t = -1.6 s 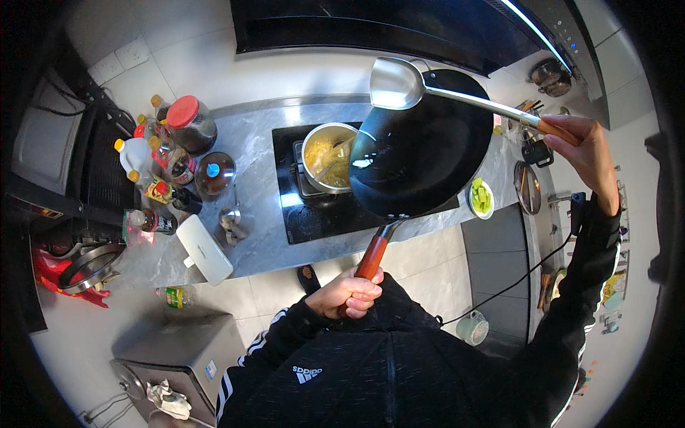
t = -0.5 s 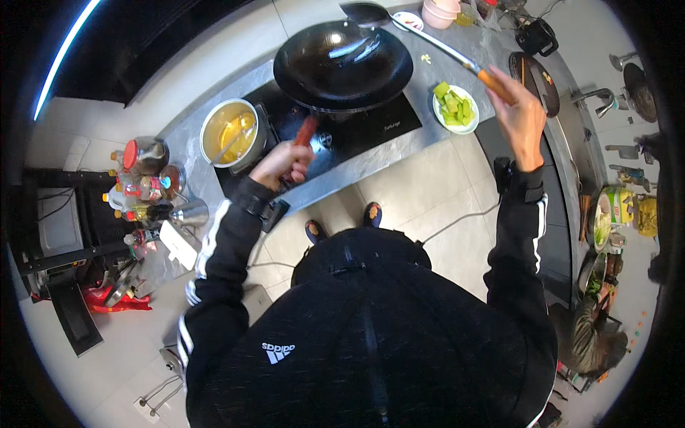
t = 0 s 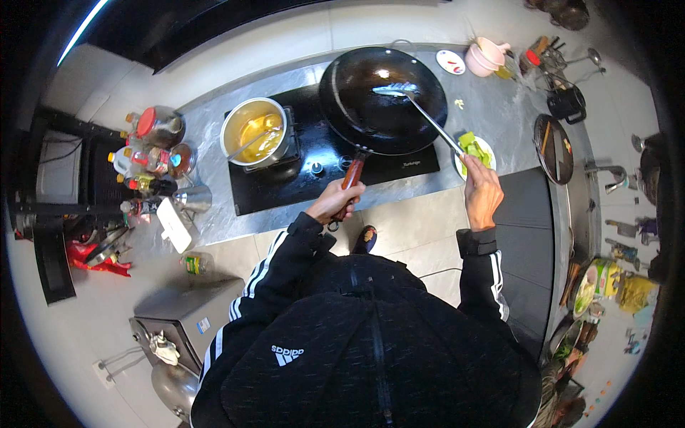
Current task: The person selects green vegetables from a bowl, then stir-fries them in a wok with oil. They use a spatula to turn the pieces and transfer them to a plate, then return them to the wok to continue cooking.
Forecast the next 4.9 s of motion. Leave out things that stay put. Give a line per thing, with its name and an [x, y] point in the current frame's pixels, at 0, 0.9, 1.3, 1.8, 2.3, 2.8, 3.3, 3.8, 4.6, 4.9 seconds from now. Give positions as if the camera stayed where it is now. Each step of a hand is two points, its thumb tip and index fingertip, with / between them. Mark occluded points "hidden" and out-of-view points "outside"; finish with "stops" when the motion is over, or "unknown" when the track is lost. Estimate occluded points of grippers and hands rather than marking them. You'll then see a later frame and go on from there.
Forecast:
metal spatula with wooden handle: [430, 123] [402, 132] [404, 131] [404, 131] [403, 133] [402, 131] [405, 140] stops
metal pot of oil with ladle: [256, 134] [269, 133] [260, 132] [227, 115] [196, 117] stops
steel cleaver: [560, 151] [560, 151] [560, 151] [560, 151] [560, 151] [560, 151] [560, 151] [560, 151] [574, 169] [567, 164]
left hand: [364, 189]/[357, 188] [245, 143]/[246, 150] [244, 149]/[241, 154] [222, 138]/[224, 140] [197, 134]/[201, 137] [207, 135]/[213, 136] [346, 170]/[345, 162] [302, 284]/[298, 280] [559, 159]/[560, 151] [560, 147]/[558, 137]
right hand: [475, 172]/[469, 157] [445, 189]/[438, 166] [444, 188]/[442, 168] [443, 180]/[443, 168] [432, 188]/[442, 170] [430, 187]/[442, 173] [496, 219]/[504, 214] [553, 185]/[555, 183] [568, 183]/[565, 186] [561, 179]/[558, 184]

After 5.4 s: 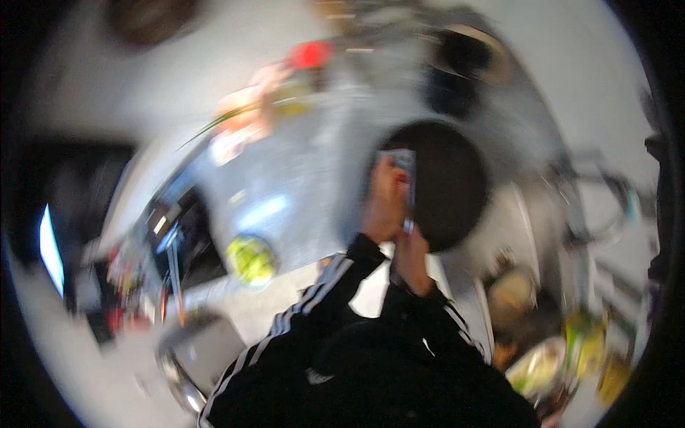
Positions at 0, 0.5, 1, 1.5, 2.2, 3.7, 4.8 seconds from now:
steel cleaver: [402, 180] [155, 236] [454, 169] hidden hidden [448, 186] [448, 186]
chopped garlic and red chili: [401, 179] [263, 217] [180, 241] stops
seasoning box with white lid: [146, 306] [146, 306] [146, 306] [146, 306] [158, 304] [157, 329] [158, 325]
small plastic seasoning spoon: hidden hidden hidden hidden hidden [135, 300] [144, 329]
left hand: [400, 186]/[397, 168] [141, 226]/[140, 225] [141, 252]/[138, 244] [126, 302]/[122, 299] [151, 312]/[152, 306] [147, 326]/[143, 322] [150, 330]/[152, 322]
right hand: [399, 229]/[398, 227] [177, 248]/[184, 250] [457, 195]/[468, 182] [367, 221]/[375, 212] [202, 343]/[200, 340] [135, 309]/[138, 307] [145, 329]/[145, 325]

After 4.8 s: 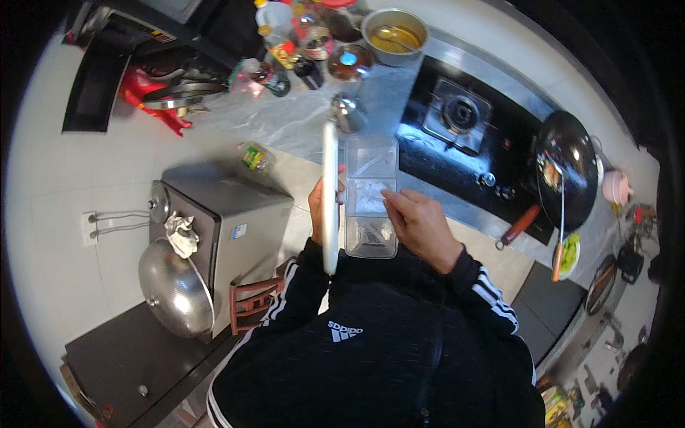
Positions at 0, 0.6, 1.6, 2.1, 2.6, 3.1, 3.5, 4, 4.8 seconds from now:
black wok with wooden handle: [566, 171] [566, 171] [566, 171] [566, 171] [566, 171] [566, 171] [566, 171] [566, 173] [588, 171]
metal spatula with wooden handle: [562, 216] [562, 216] [547, 209] [553, 210] [555, 217] [550, 240] [573, 235] [585, 254] [614, 282]
seasoning box with white lid: [364, 197] [277, 125] [301, 121] stops
white shallow bowl: [567, 255] [567, 255] [585, 244] [573, 183] [595, 182] [563, 255] [580, 256] stops
green vegetable pieces: [568, 253] [568, 253] [586, 240] [574, 184] [555, 177] [555, 177] [555, 177] [555, 177] [578, 187]
left hand: [319, 187]/[334, 172] [253, 130]/[256, 129] [525, 235]/[518, 215] [527, 232]/[522, 220] [520, 249]/[514, 228] [508, 273]/[502, 274] [535, 285]/[535, 276] [521, 224]/[516, 214] [534, 229]/[533, 219]
right hand: [399, 206]/[394, 194] [566, 310]/[560, 306] [588, 266]/[583, 261] [591, 196]/[588, 196] [608, 202]/[609, 201] [557, 270]/[557, 265] [561, 269]/[552, 267] [556, 286]/[553, 286] [581, 314]/[577, 308]

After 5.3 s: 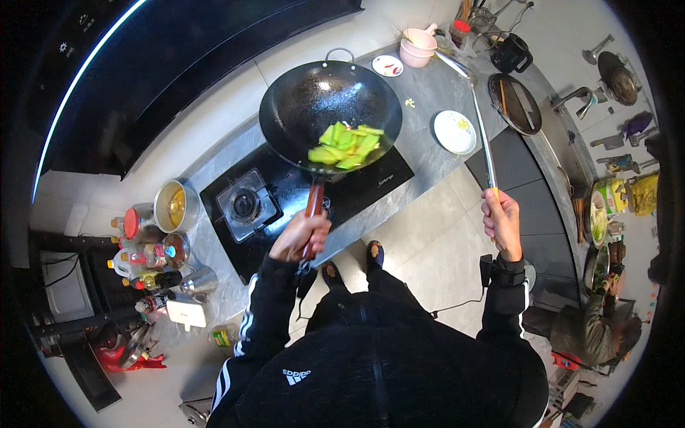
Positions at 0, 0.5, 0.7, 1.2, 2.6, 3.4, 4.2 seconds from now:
black wok with wooden handle: [331, 118] [345, 156] [370, 119] [353, 132] [342, 132] stops
metal spatula with wooden handle: [483, 131] [511, 165] [496, 138] [495, 161] [383, 156] [387, 149] [371, 152]
green vegetable pieces: [346, 146] [355, 149] [370, 127] [353, 136] [311, 144] stops
left hand: [329, 225]/[322, 219] [309, 262]/[307, 258] [343, 206]/[334, 209] [339, 246]/[332, 239] [331, 219]/[334, 218] [332, 229]/[333, 222] [334, 231]/[330, 219]
right hand: [489, 191]/[484, 200] [509, 218]/[504, 226] [503, 200]/[498, 210] [496, 227]/[493, 232] [418, 194]/[418, 179] [428, 180]/[427, 166] [415, 179]/[409, 185]

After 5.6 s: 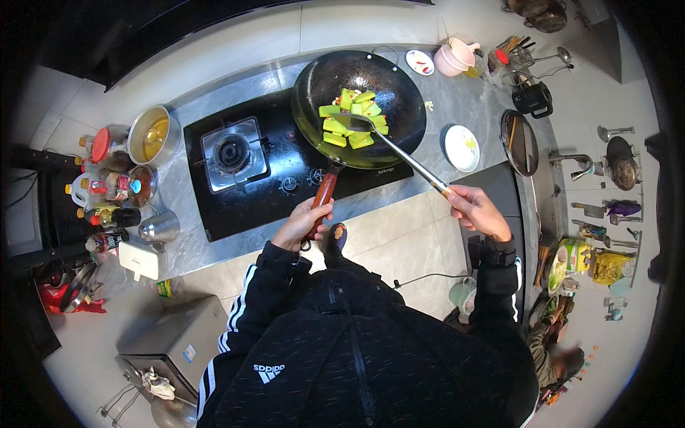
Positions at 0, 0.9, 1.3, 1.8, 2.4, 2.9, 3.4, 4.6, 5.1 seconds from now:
metal spatula with wooden handle: [402, 154] [373, 145] [406, 138] [386, 141] [397, 136] [405, 135] [401, 139] [393, 137] [412, 155]
right hand: [448, 196]/[441, 198] [408, 179]/[410, 181] [443, 177]/[434, 181] [417, 175]/[411, 178] [430, 176]/[422, 180] [438, 173]/[427, 176] [443, 178]/[433, 183] [432, 176]/[427, 178] [453, 196]/[447, 199]

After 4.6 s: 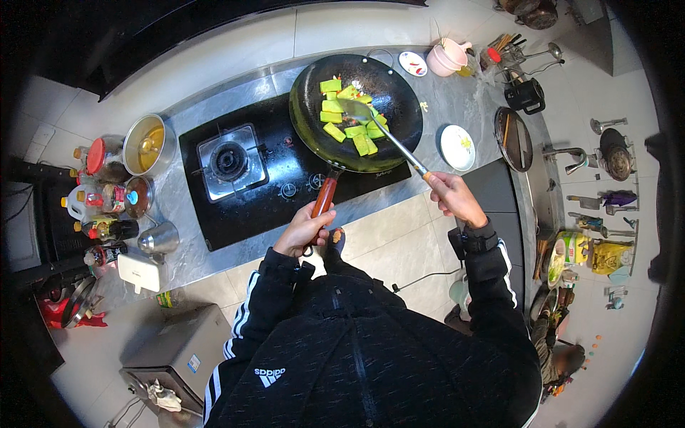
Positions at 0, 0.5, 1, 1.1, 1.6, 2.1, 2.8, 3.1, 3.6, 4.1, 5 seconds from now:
black wok with wooden handle: [355, 113] [357, 113] [358, 114] [357, 113] [357, 113] [357, 114] [358, 114] [358, 114] [358, 113] [352, 111] [374, 118]
metal spatula with wooden handle: [392, 139] [411, 156] [405, 159] [405, 159] [422, 152] [427, 153] [412, 151] [423, 159] [396, 119] [440, 136] [474, 131]
green vegetable pieces: [351, 117] [351, 117] [351, 117] [351, 117] [351, 117] [351, 117] [351, 117] [351, 117] [351, 117] [360, 114] [394, 108]
left hand: [335, 212]/[332, 206] [335, 212]/[332, 207] [335, 212]/[332, 207] [335, 211]/[332, 207] [334, 211]/[332, 206] [332, 211]/[331, 206] [334, 211]/[331, 206] [334, 211]/[332, 207] [333, 213]/[331, 207] [325, 224]/[315, 214] [324, 232]/[315, 221]
right hand: [431, 177]/[426, 179] [453, 196]/[447, 199] [439, 200]/[432, 202] [437, 198]/[431, 199] [453, 195]/[451, 191] [461, 195]/[463, 182] [437, 193]/[441, 185] [451, 197]/[456, 193] [419, 156]/[423, 155] [467, 192]/[469, 181] [486, 194]/[483, 184]

